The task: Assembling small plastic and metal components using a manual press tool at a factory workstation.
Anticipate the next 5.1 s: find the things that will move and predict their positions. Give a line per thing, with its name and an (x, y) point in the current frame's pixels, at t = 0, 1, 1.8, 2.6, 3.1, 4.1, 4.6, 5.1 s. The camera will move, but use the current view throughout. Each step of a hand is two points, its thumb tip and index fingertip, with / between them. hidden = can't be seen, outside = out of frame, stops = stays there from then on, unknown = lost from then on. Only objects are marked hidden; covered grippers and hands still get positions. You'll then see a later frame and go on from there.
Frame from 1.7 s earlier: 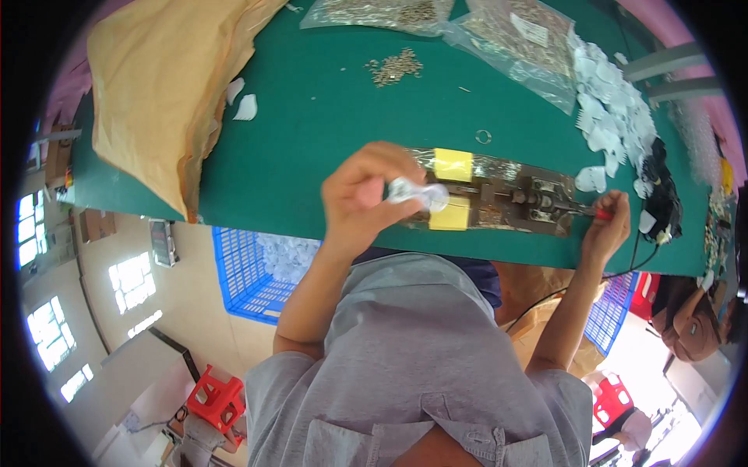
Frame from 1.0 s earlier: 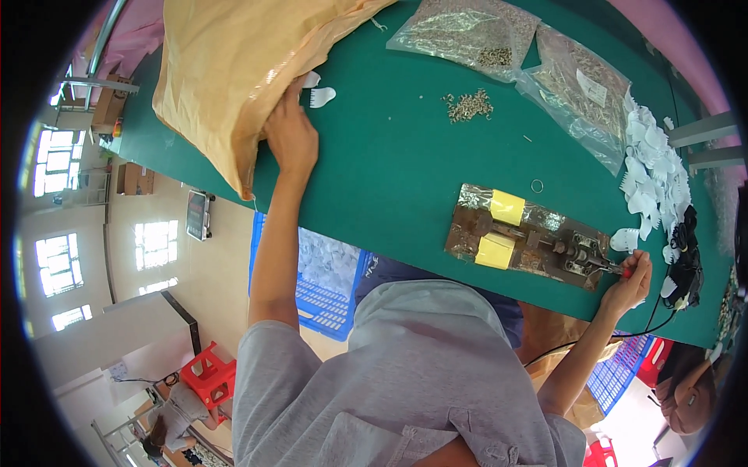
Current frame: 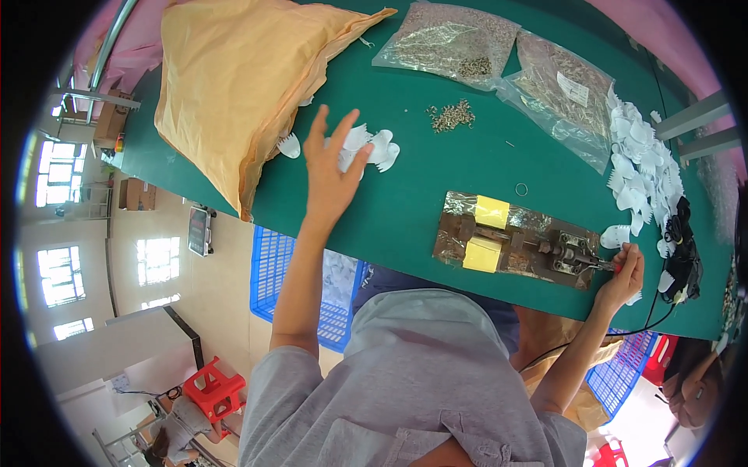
handful of white clip halves: (367, 148) (348, 155) stops
white plastic clip half: hidden (450, 249) (486, 238) stops
white plastic clip half: (615, 236) (613, 235) (582, 211) (491, 224) stops
thin metal pin: (510, 144) (510, 144) (510, 144) (510, 144) (510, 144) (506, 182) (497, 233) hidden
left hand: (363, 146)/(354, 116) (436, 244)/(443, 236) (477, 240)/(481, 221) (479, 243)/(480, 197) (479, 247)/(483, 200) (486, 244)/(482, 223) stops
right hand: (635, 249)/(624, 244) (625, 248)/(631, 242) (572, 179)/(581, 176) (501, 231)/(492, 213) (497, 244)/(500, 229) (516, 187)/(512, 185) (506, 243)/(508, 237) (518, 170)/(519, 156)

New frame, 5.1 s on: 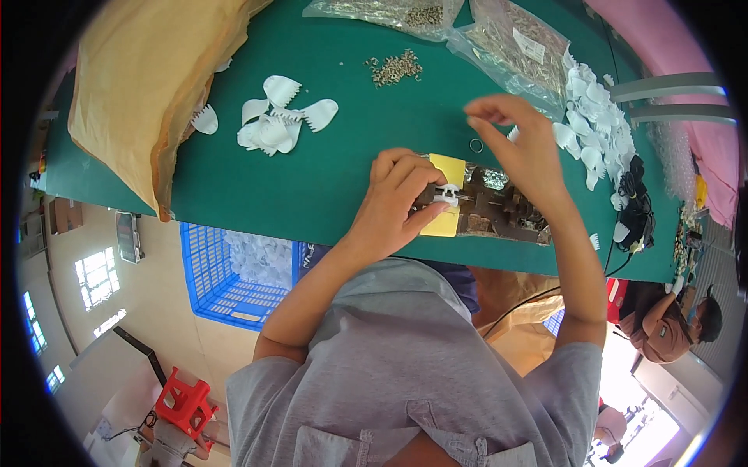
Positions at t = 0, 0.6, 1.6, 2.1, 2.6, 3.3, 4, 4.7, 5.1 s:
white plastic clip half: (320, 113) (320, 113) (320, 113) (320, 113) (320, 113) (320, 113) (320, 113) (317, 104) (450, 229)
small metal spring: hidden (435, 110) (451, 187) (448, 192) (446, 191) (444, 193) (441, 196) hidden hidden
left hand: (441, 206)/(438, 184) (446, 210)/(443, 184) (446, 207)/(441, 182) (446, 208)/(440, 185) (448, 207)/(445, 183) (447, 204)/(441, 187) (444, 207)/(435, 186) (306, 121)/(304, 107) (430, 223)/(448, 212)
right hand: (475, 124)/(475, 109) (435, 106)/(440, 104) (462, 190)/(461, 183) (459, 195)/(458, 191) (455, 195)/(458, 189) (582, 204)/(571, 211) (609, 202)/(591, 197) (527, 156)/(530, 134) (512, 144)/(512, 134)

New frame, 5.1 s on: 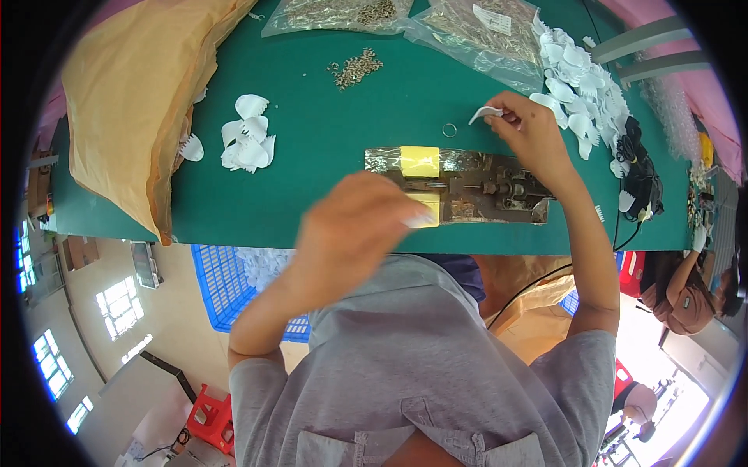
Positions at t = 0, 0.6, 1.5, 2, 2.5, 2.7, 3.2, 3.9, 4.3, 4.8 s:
white plastic clip half: (417, 218) (420, 191) stops
white plastic clip half: (485, 113) (410, 174) (423, 159) (440, 145) (412, 176) stops
small metal spring: hidden hidden hidden hidden hidden hidden hidden (383, 65) (404, 102) (412, 101)
left hand: (401, 215)/(415, 201) (417, 195)/(407, 140) (418, 199)/(396, 132) (417, 199)/(391, 130) (418, 198)/(394, 129) (418, 199)/(394, 130) (418, 200)/(402, 133) (423, 201)/(411, 145) stops
right hand: (489, 123)/(489, 113) (429, 172)/(433, 171) (434, 170)/(434, 159) (439, 158)/(451, 146) (439, 182)/(440, 175) (438, 193)/(440, 177) (432, 181)/(437, 171) (389, 69)/(390, 61) (412, 88)/(416, 90) (421, 100)/(414, 93)

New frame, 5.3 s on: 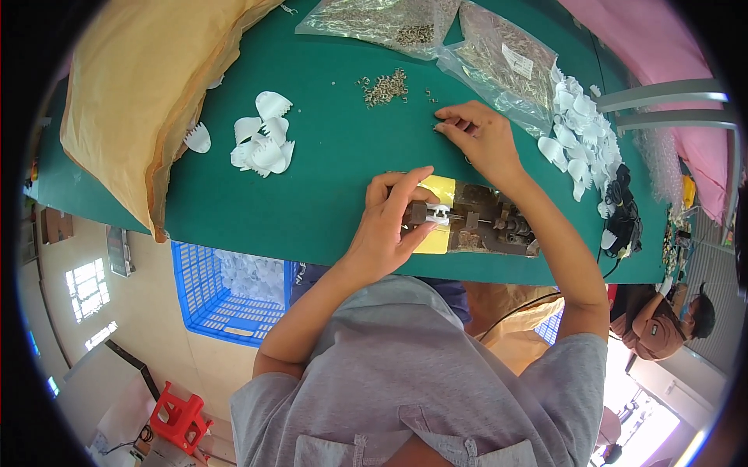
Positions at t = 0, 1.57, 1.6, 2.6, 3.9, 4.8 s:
white plastic clip half: (437, 219) (435, 217) (436, 217) (420, 214) (433, 218) (435, 218)
white plastic clip half: (438, 208) (434, 204) (435, 205) (422, 205) (435, 208) (436, 207)
white plastic clip half: (579, 254) (579, 254) (579, 254) (574, 255) (527, 161) (527, 161)
small metal spring: (436, 126) (434, 210) (435, 209) (419, 209) (434, 213) (435, 212)
thin metal pin: hidden hidden hidden hidden (484, 95) (475, 111)
left hand: (430, 226)/(429, 171) (433, 222)/(435, 184) (432, 222)/(437, 189) (423, 216)/(421, 204) (437, 223)/(431, 211) (436, 222)/(429, 209)
right hand: (445, 126)/(443, 121) (441, 212)/(447, 197) (442, 212)/(446, 197) (570, 250)/(575, 247) (490, 103)/(485, 98) (481, 116)/(480, 111)

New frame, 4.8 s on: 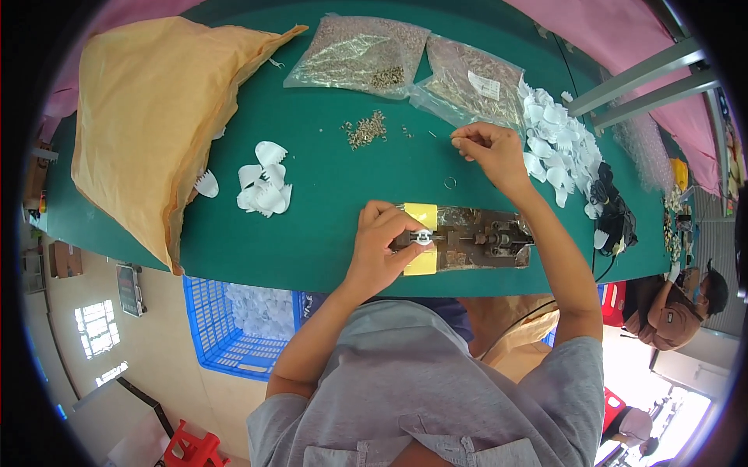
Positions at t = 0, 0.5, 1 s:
thin metal pin: (451, 139) (459, 151) (433, 235)
right hand: (456, 143)/(455, 138) (464, 159)/(459, 149) (442, 240)/(441, 235)

